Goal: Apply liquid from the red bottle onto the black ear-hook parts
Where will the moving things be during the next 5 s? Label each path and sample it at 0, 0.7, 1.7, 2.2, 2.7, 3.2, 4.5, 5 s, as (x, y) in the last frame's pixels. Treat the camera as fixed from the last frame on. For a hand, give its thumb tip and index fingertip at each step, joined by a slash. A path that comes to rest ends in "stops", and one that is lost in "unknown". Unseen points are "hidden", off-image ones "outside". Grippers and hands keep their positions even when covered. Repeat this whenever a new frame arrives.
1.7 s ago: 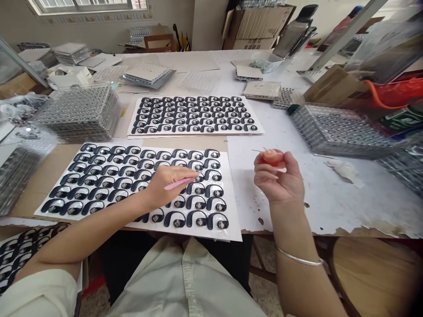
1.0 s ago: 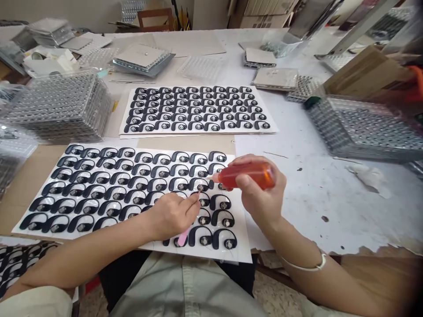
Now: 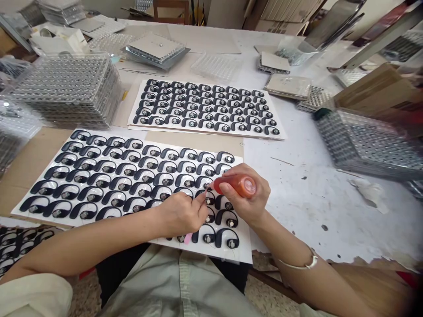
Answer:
red squeeze bottle: (235, 185) (237, 186) (260, 214) (242, 213) (240, 211) hidden (244, 212) (247, 190)
right hand: (219, 182)/(226, 178) (220, 182)/(228, 178) (241, 211)/(259, 192) (226, 209)/(237, 195) (225, 206)/(234, 193) unknown

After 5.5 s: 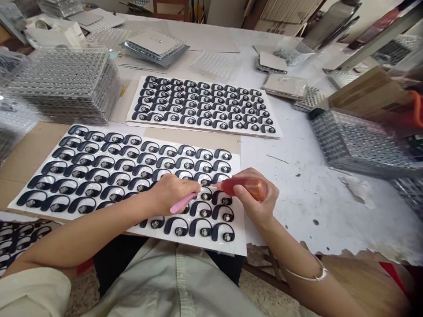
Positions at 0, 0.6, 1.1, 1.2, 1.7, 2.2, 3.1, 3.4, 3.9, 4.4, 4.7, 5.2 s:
red squeeze bottle: (243, 188) (241, 189) (241, 187) (241, 186) (237, 198) (231, 205) (269, 145) (272, 147) (241, 155) (248, 153) (265, 149) (259, 156)
pink tweezers: hidden (184, 199) (184, 198) (184, 197) (182, 189) (179, 182) (190, 182) (168, 186) (152, 156) (172, 182) (185, 198) (188, 204)
white sheet of black ear-hook parts: (135, 180) (135, 180) (135, 180) (135, 180) (135, 180) (135, 180) (146, 186) (139, 193) (135, 192) stops
right hand: (233, 185)/(234, 181) (230, 187)/(232, 182) (234, 185)/(233, 180) (235, 183)/(233, 179) (224, 197)/(229, 184) (218, 204)/(224, 189) (276, 132)/(260, 138) (280, 133)/(261, 139) (257, 137)/(243, 149) (269, 132)/(243, 148) (294, 126)/(260, 142) (266, 143)/(249, 151)

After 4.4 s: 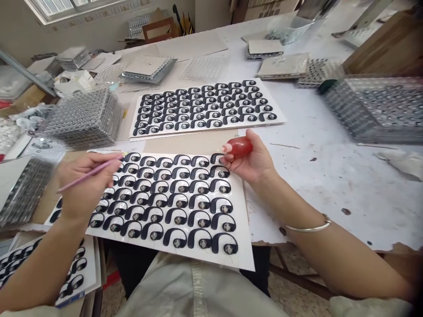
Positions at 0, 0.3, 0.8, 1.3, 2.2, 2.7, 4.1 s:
red squeeze bottle: (239, 147) (255, 140) (243, 148) (219, 169) (216, 171) (217, 173) (245, 165)
pink tweezers: (166, 185) (180, 198) (186, 205) stops
right hand: (254, 122)/(234, 142) (277, 112)/(250, 134) (245, 135)/(235, 145) (207, 170)/(212, 163) (203, 172)/(209, 166) (204, 174)/(208, 165) (237, 162)/(236, 157)

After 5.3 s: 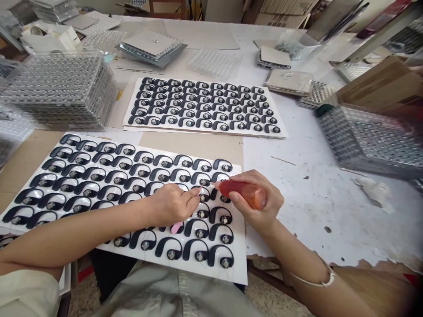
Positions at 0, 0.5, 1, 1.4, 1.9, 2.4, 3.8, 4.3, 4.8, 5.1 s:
red squeeze bottle: (242, 193) (241, 194) (243, 189) (242, 190) (240, 191) (237, 193) (270, 148) (237, 167) (231, 169) (230, 170)
pink tweezers: (185, 214) (184, 211) (181, 202) (179, 195) (179, 190) (179, 189) hidden (193, 199) stops
right hand: (227, 190)/(234, 179) (227, 192)/(232, 180) (231, 186)/(232, 179) (230, 188)/(231, 180) (228, 190)/(230, 180) (225, 192)/(228, 181) (268, 137)/(262, 135) (222, 163)/(229, 159) (217, 165)/(223, 161) (215, 166)/(222, 162)

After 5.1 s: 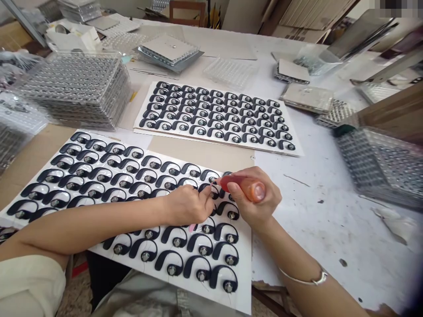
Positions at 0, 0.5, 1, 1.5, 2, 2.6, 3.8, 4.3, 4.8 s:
pink tweezers: (198, 213) (198, 212) (198, 212) (198, 211) (198, 211) (198, 211) (195, 204) (193, 202) (192, 193)
left hand: (207, 199)/(207, 196) (206, 199)/(205, 197) (206, 198)/(206, 196) (206, 197)/(207, 195) (207, 197)/(206, 196) (207, 198)/(204, 198) (207, 194)/(205, 193) (202, 191)/(205, 190) (202, 189)/(208, 186)
right hand: (226, 181)/(234, 178) (228, 181)/(234, 176) (228, 181)/(234, 177) (235, 183)/(242, 178) (230, 182)/(238, 177) (232, 181)/(240, 179) (232, 184)/(240, 182) stops

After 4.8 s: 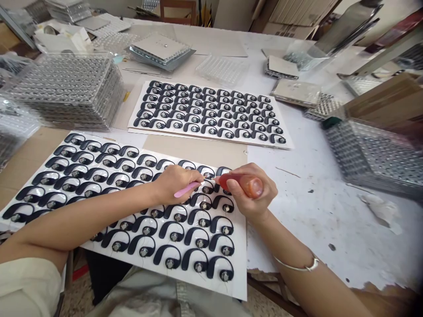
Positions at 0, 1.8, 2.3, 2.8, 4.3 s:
red squeeze bottle: (241, 184) (300, 162) (275, 179) (266, 180) (273, 181)
pink tweezers: (188, 188) (212, 199) (218, 206) stops
white sheet of black ear-hook parts: (131, 198) (141, 209) (140, 201) stops
left hand: (197, 184)/(203, 182) (216, 188)/(222, 188) (226, 193)/(224, 192) stops
right hand: (226, 179)/(231, 175) (324, 146)/(301, 152) (261, 172)/(266, 170) (248, 174)/(257, 172) (259, 173)/(264, 173)

